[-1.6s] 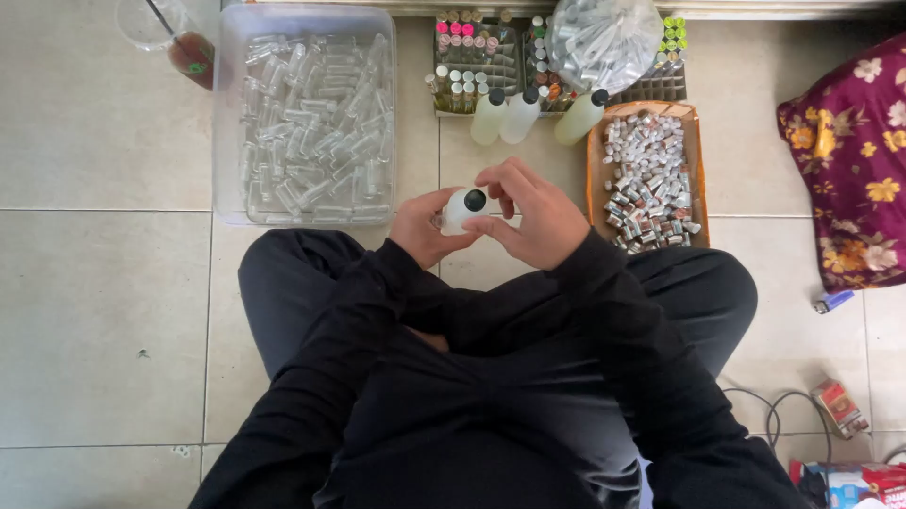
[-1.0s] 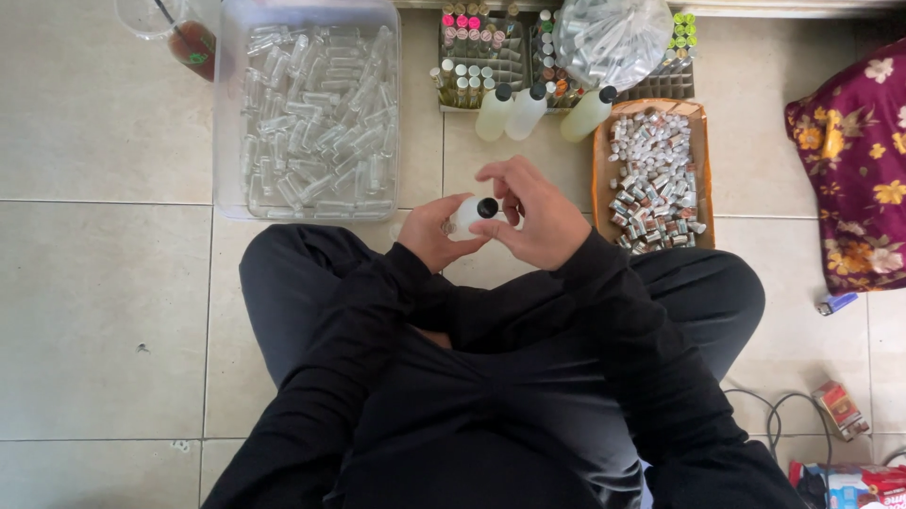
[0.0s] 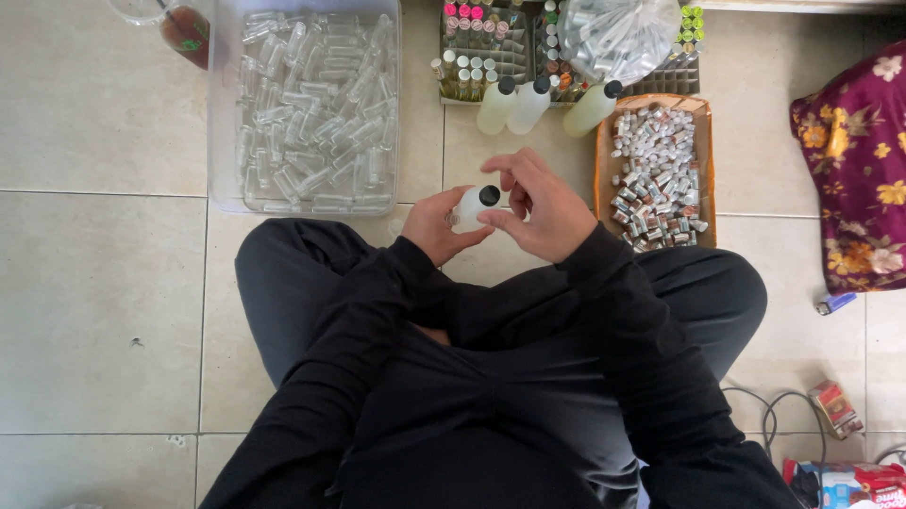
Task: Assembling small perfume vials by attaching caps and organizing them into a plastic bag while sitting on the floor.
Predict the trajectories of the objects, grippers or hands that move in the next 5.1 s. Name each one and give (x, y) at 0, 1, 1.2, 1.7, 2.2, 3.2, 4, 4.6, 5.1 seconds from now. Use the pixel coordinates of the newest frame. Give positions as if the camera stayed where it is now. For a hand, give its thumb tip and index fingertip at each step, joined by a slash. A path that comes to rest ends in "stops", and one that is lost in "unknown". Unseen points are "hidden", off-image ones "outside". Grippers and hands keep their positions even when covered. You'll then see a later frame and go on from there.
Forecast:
white translucent plastic bottle: (473, 208) (473, 207) (470, 205) (462, 205) (466, 204) (473, 209) (564, 156) (609, 155) (604, 159)
black bottle cap: (488, 195) (556, 139) (551, 145) (546, 150) (552, 130) (552, 135) hidden hidden hidden
small clear glass vial: hidden hidden hidden (439, 217) (444, 215) (449, 223) (447, 184) (520, 159) (524, 156)
left hand: (493, 233)/(479, 192) (491, 229)/(476, 186) (490, 225)/(472, 185) (481, 222)/(464, 186) (486, 219)/(467, 184) (491, 237)/(480, 203) (463, 177)/(475, 168) (539, 164)/(556, 118) (541, 177)/(552, 118)
right hand: (485, 213)/(484, 169) (546, 150)/(549, 124) (543, 154)/(552, 137) (545, 155)/(544, 138) (551, 149)/(553, 135) (452, 234)/(459, 181) (532, 178)/(569, 114) (552, 184)/(584, 85) (558, 191)/(582, 91)

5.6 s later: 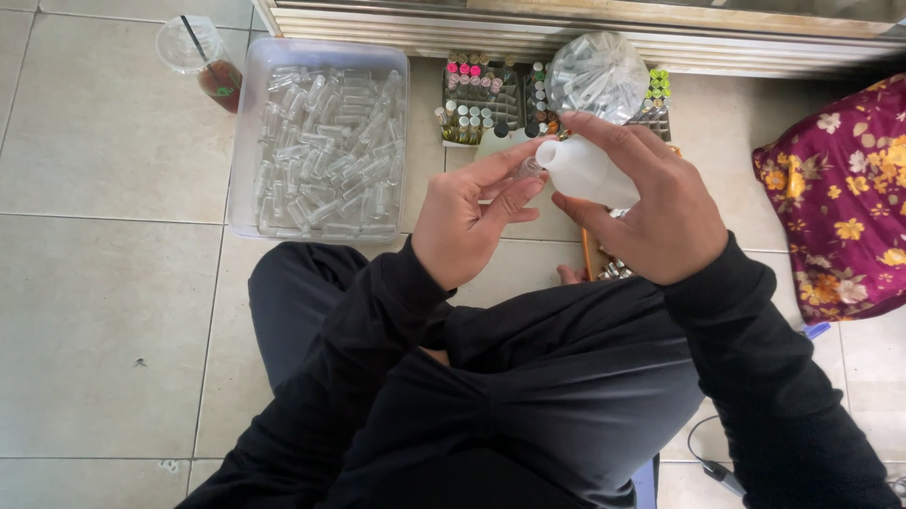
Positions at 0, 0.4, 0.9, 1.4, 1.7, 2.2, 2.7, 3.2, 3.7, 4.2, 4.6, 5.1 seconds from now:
white translucent plastic bottle: (589, 171) (587, 162) (586, 151) (585, 148) (586, 152) (551, 172) (567, 165) (586, 160) (594, 160) (597, 159) stops
small clear glass vial: (522, 171) (521, 166) (520, 161) (518, 159) (520, 157) (512, 153) (516, 152) (519, 157) (522, 162) (524, 165) stops
left hand: (537, 188)/(542, 141) (535, 182)/(542, 135) (536, 176)/(544, 129) (535, 174)/(543, 127) (533, 172)/(542, 129) (527, 165)/(536, 129) (531, 162)/(537, 127) (533, 167)/(543, 131) (538, 177)/(542, 138) stops
right hand: (559, 198)/(566, 119) (563, 191)/(565, 112) (577, 183)/(570, 102) (581, 179)/(571, 99) (562, 183)/(570, 102) (546, 198)/(547, 128) (538, 196)/(558, 119) (561, 183)/(564, 104) (584, 186)/(575, 108) (593, 187)/(584, 107) (597, 184)/(588, 105) (592, 186)/(583, 114)

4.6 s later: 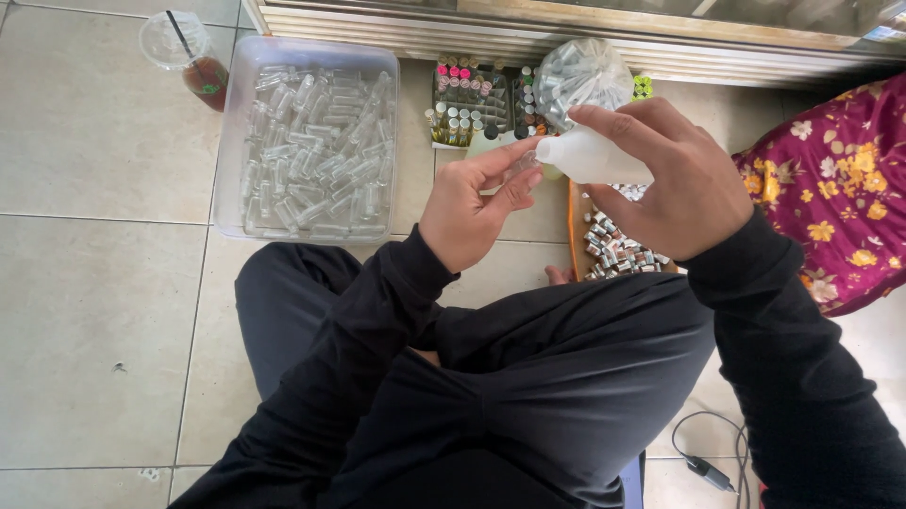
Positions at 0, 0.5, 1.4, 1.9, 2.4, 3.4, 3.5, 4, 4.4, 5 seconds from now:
white translucent plastic bottle: (595, 157) (598, 161) (589, 156) (547, 165) (508, 193) (510, 185) stops
small clear glass vial: (520, 164) (522, 166) (518, 165) (489, 161) (462, 183) (493, 180) (491, 179) (487, 181) (472, 182) (469, 188)
small white roller-ball insert: hidden hidden hidden hidden hidden hidden hidden (592, 188) (618, 158) (512, 178)
left hand: (538, 179)/(541, 140) (538, 180)/(544, 141) (532, 181)/(536, 142) (500, 168)/(508, 146) (475, 188)/(478, 174) (506, 184)/(510, 174) (503, 184)/(508, 174) (499, 185)/(504, 173) (481, 187)/(489, 176) (479, 195)/(488, 185)
right hand: (588, 184)/(580, 107) (583, 186)/(576, 116) (579, 185)/(571, 114) (527, 194)/(549, 128) (492, 205)/(508, 173) (603, 198)/(599, 190) (595, 197)/(591, 186) (590, 196)/(588, 186) (618, 159)/(624, 156) (518, 183)/(514, 172)

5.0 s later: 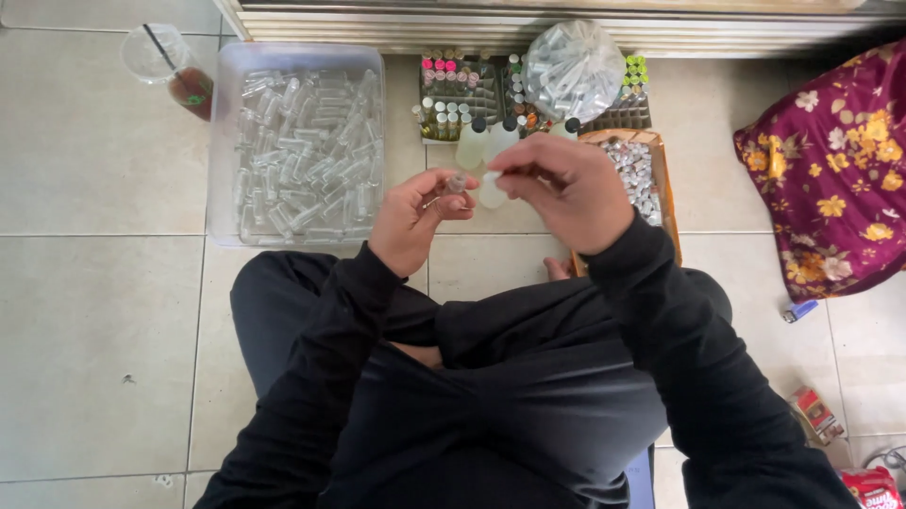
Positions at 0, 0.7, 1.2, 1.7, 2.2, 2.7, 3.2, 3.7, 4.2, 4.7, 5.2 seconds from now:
small clear glass vial: (452, 185) (457, 197) (457, 202) (454, 201) (455, 210) (484, 223) (483, 207) (396, 207) (420, 193) (390, 183) (379, 234)
small white roller-ball insert: (491, 174) (470, 193) (470, 199) (466, 200) (465, 208) (500, 224) (494, 207) (392, 208) (414, 190) (383, 179) (375, 233)
clear plastic bag of silver caps: (573, 71) (573, 71) (573, 71) (573, 71) (573, 71) (573, 71) (573, 71) (573, 71) (565, 68) (584, 9) (473, 244)
left hand: (462, 193)/(472, 182) (459, 204)/(466, 200) (461, 209)/(465, 200) (457, 208)/(461, 198) (459, 215)/(461, 207) (481, 226)/(486, 218) (483, 216)/(482, 198) (431, 194)/(413, 200) (446, 167)/(457, 183) (414, 153)/(431, 159) (411, 220)/(420, 206)
right hand: (498, 179)/(492, 168) (481, 185)/(477, 190) (480, 193)/(477, 201) (477, 194)/(475, 207) (475, 207)/(467, 206) (503, 220)/(497, 217) (503, 201)/(496, 222) (574, 115)/(574, 117) (600, 52)/(579, 47) outside (503, 194)/(473, 187)

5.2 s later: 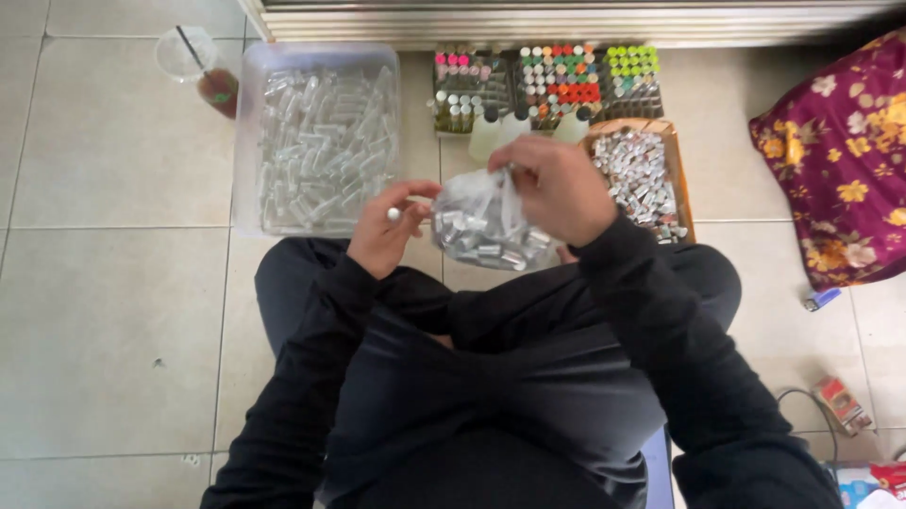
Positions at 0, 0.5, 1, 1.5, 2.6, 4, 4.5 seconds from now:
small clear glass vial: (398, 215) (444, 223) (443, 222) (442, 218) (439, 214) (412, 211) (409, 208)
small white roller-ball insert: (394, 213) (441, 222) (448, 217) (444, 215) (443, 213) (412, 205) (405, 204)
clear plastic bag of silver caps: (488, 222) (466, 241) (467, 237) (465, 236) (462, 225) (452, 219) (454, 217)
left hand: (428, 200)/(437, 189) (466, 222)/(466, 207) (465, 220)/(462, 220) (468, 219)/(465, 205) (456, 214)/(452, 204) (437, 192)/(431, 200) (435, 195)/(431, 197)
right hand: (517, 173)/(488, 165) (481, 222)/(467, 216) (490, 216)/(485, 208) (473, 218)/(473, 210) (477, 216)/(473, 213) (481, 208)/(481, 205) (488, 210)/(481, 201)

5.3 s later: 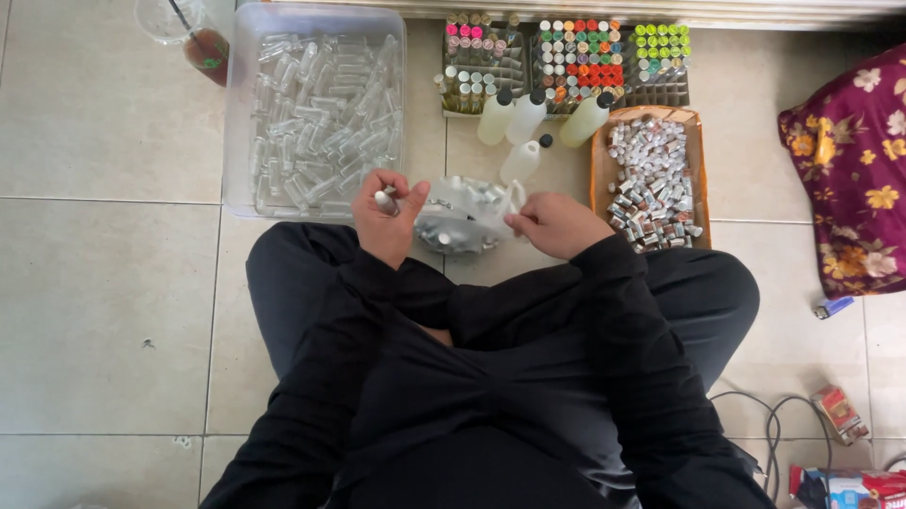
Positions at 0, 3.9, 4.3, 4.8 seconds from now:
small clear glass vial: (388, 202) (543, 153) (504, 160) (488, 142)
small white roller-ball insert: (379, 197) (540, 146) (497, 153) (497, 126)
right hand: (509, 216)/(514, 227) (514, 151)/(532, 140) (469, 168)/(489, 148) (487, 152)/(505, 117)

